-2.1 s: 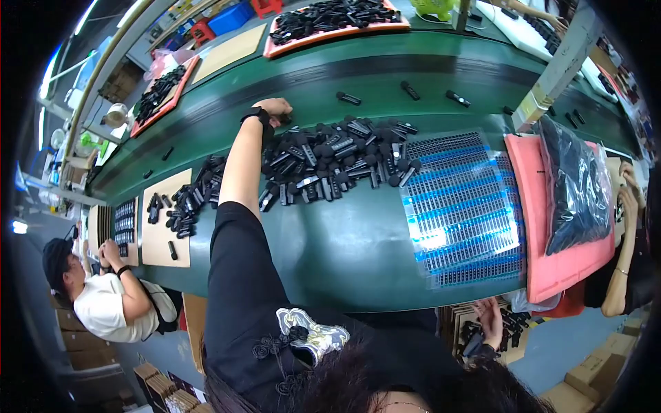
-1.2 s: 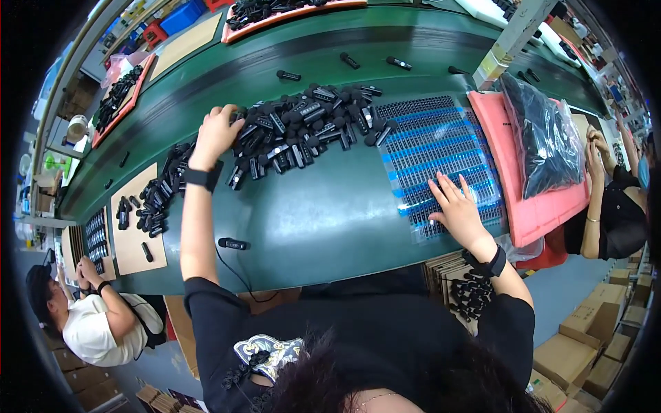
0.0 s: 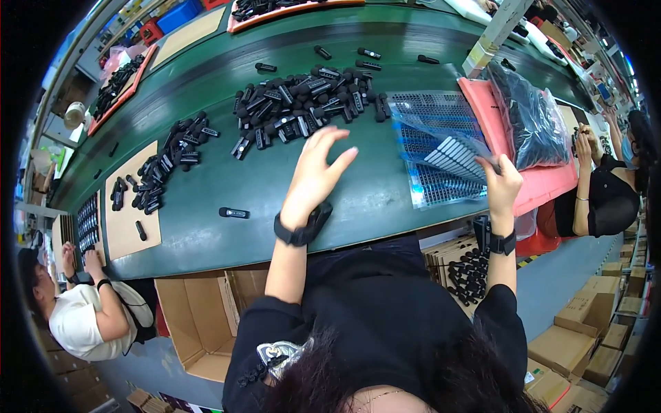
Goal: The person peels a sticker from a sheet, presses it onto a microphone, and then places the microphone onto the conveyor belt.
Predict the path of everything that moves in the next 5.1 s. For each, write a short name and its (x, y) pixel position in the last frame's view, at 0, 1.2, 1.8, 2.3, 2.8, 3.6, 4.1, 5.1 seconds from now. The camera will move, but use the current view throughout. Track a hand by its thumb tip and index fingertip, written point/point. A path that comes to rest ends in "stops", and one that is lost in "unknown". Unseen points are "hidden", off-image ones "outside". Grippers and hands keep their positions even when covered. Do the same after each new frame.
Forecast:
clear sticker sheet with black labels and blue strips: (444, 150) (398, 185) (439, 164) stops
thin blue film strip: hidden (390, 142) (437, 145) (454, 141) (457, 148) (461, 161) (465, 146) hidden
thin blue film strip: hidden (395, 160) (395, 160) (395, 160) (395, 160) (458, 138) (477, 143) (429, 126)
left hand: (352, 153)/(345, 134) (353, 206)/(343, 176) (394, 240)/(396, 193) (400, 235)/(404, 190) (403, 225)/(408, 176) (401, 223)/(407, 182) (399, 224)/(406, 183) (382, 216)/(391, 182)
right hand: (484, 160)/(492, 164) (414, 241)/(396, 215) (372, 154)/(366, 144) (383, 140)/(382, 132) (625, 102)/(624, 95) (393, 141)/(395, 136) (398, 135)/(398, 133) (381, 153)/(378, 147)

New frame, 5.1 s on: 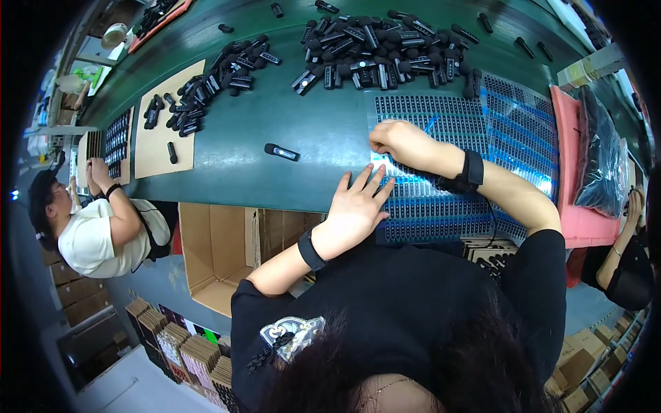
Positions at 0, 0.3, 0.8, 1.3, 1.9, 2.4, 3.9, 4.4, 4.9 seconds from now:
clear sticker sheet with black labels and blue strips: (431, 172) (431, 172) (431, 172) (431, 172) (431, 172) (431, 172) (397, 388) (392, 397) (390, 378)
handful of black microphones: hidden hidden (258, 106) (271, 130) (343, 139) (384, 137) hidden hidden hidden
thin blue film strip: (431, 125) (451, 126) (501, 244) (512, 303) (512, 303) (512, 303) (512, 303) (512, 303) hidden
left hand: (383, 214)/(392, 180) (374, 218)/(389, 184) (255, 104)/(251, 103) (274, 125)/(274, 120) (354, 142)/(343, 127) (385, 146)/(380, 123) (362, 259)/(350, 224) (385, 369)/(399, 356) (367, 372)/(375, 344)
right hand: (382, 151)/(379, 146) (505, 97)/(501, 83) (522, 301)/(525, 285) (522, 350)/(532, 330) (510, 350)/(518, 332) (499, 361)/(508, 344) (414, 400)/(402, 386) outside/(407, 410) (480, 295)/(479, 278)

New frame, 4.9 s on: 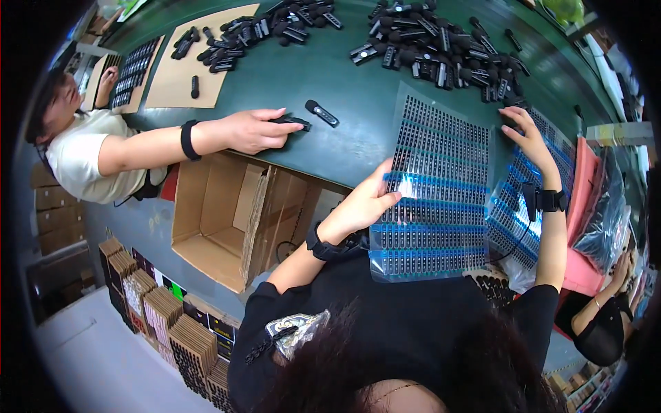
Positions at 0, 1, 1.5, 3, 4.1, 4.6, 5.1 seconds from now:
clear sticker sheet with black labels and blue strips: (436, 191) (433, 164) (433, 160) (429, 158) (430, 159) (434, 158) (533, 121)
left hand: (403, 195)/(408, 158) outside outside (509, 89)/(515, 78) (524, 60)/(512, 58) (491, 91)/(493, 80) unknown
right hand: (505, 128)/(501, 112) (490, 133)/(494, 131) (493, 133)/(494, 128) (488, 132)/(488, 123) (488, 132)/(487, 124) (505, 130)/(502, 127) unknown

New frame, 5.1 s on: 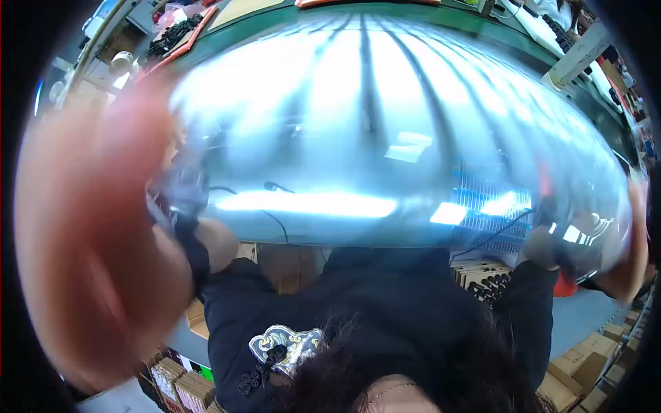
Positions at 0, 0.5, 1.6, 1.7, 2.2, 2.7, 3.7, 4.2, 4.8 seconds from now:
clear sticker sheet with black labels and blue strips: (382, 145) (397, 176) (389, 176) (389, 175) (389, 172) (389, 174) (383, 169) (400, 179) (388, 183)
left hand: (205, 125)/(235, 54) (348, 237)/(352, 236) (347, 221)/(342, 224) (348, 221)/(343, 224) (397, 260)/(403, 227) (361, 264)/(351, 223) (311, 231)/(309, 206) (244, 304)/(195, 286) (284, 95)/(282, 79)
right hand: (593, 172)/(600, 162) (435, 244)/(433, 237) (424, 221)/(436, 219) (416, 225)/(431, 222) (405, 226)/(422, 219) (420, 225)/(429, 212) (463, 202)/(462, 198) (461, 123)/(458, 126) (431, 121)/(425, 122)

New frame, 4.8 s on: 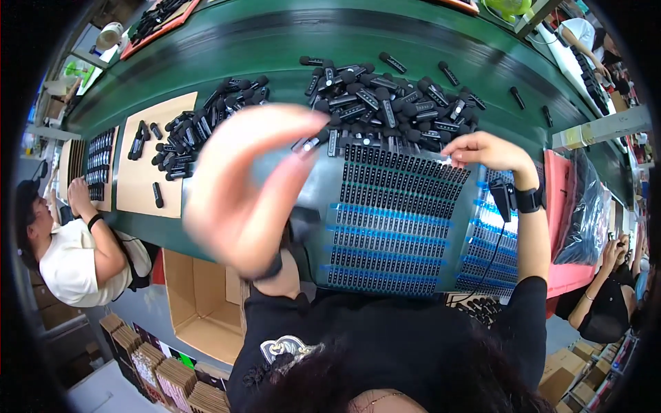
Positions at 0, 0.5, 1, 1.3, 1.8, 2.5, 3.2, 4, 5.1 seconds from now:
clear sticker sheet with black labels and blue strips: (395, 219) (396, 221) (404, 231) (408, 235) (407, 222) stops
narrow black sticker with white back: hidden hidden hidden hidden (244, 109) (206, 121) (224, 122) (284, 122) (311, 4)
narrow black sticker with white back: hidden hidden hidden hidden (235, 129) (207, 138) (226, 140) hidden (384, 103)
handful of black microphones: hidden (294, 59) (294, 59) (294, 59) (294, 59) (301, 43) (347, 38) (481, 112) hidden
left hand: (308, 189)/(306, 158) (367, 147)/(369, 140) (397, 155)/(403, 152) (402, 172)/(409, 168) (233, 136)/(226, 122) (199, 150)/(188, 136) (208, 152)/(201, 137) (257, 153)/(252, 136) (357, 97)/(298, 30)
right hand: (457, 161)/(448, 159) (450, 160)/(448, 161) (402, 151)/(404, 158) (408, 148)/(416, 151) (282, 46)/(297, 37) (309, 61)/(321, 53) (360, 55)/(362, 48) (481, 127)/(487, 116) (431, 62)/(429, 53)

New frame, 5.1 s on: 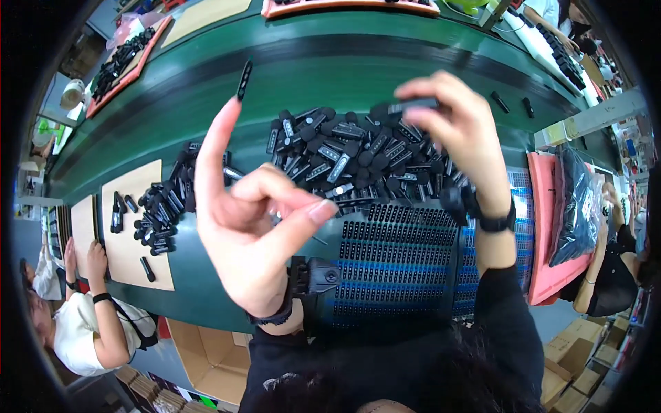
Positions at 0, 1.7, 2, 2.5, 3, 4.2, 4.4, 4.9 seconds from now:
small black microphone: (405, 107) (405, 184) (402, 174) (370, 159) (386, 76) (340, 79) stops
small black microphone: hidden (352, 86) (352, 86) (352, 86) (352, 86) (390, 175) (392, 179) (397, 181)
narrow black sticker with white back: (245, 80) (326, 81) (326, 77) (350, 88) (264, 153) (385, 169) (383, 170) hidden
narrow black sticker with white back: (353, 200) (398, 173) (406, 164) (378, 150) hidden hidden hidden hidden
left hand: (321, 202)/(240, 113) (387, 189)/(320, 103) (377, 169)/(322, 95) (367, 156)/(333, 97) (291, 145)/(274, 140) (365, 181)/(354, 185) (369, 180)/(356, 184) unknown
right hand: (405, 108)/(402, 95) (401, 209)/(411, 172) (407, 193)/(412, 161) (396, 153)/(382, 135) (374, 76)/(386, 75) (390, 192)/(387, 154) (391, 197)/(390, 158) (394, 198)/(391, 158)

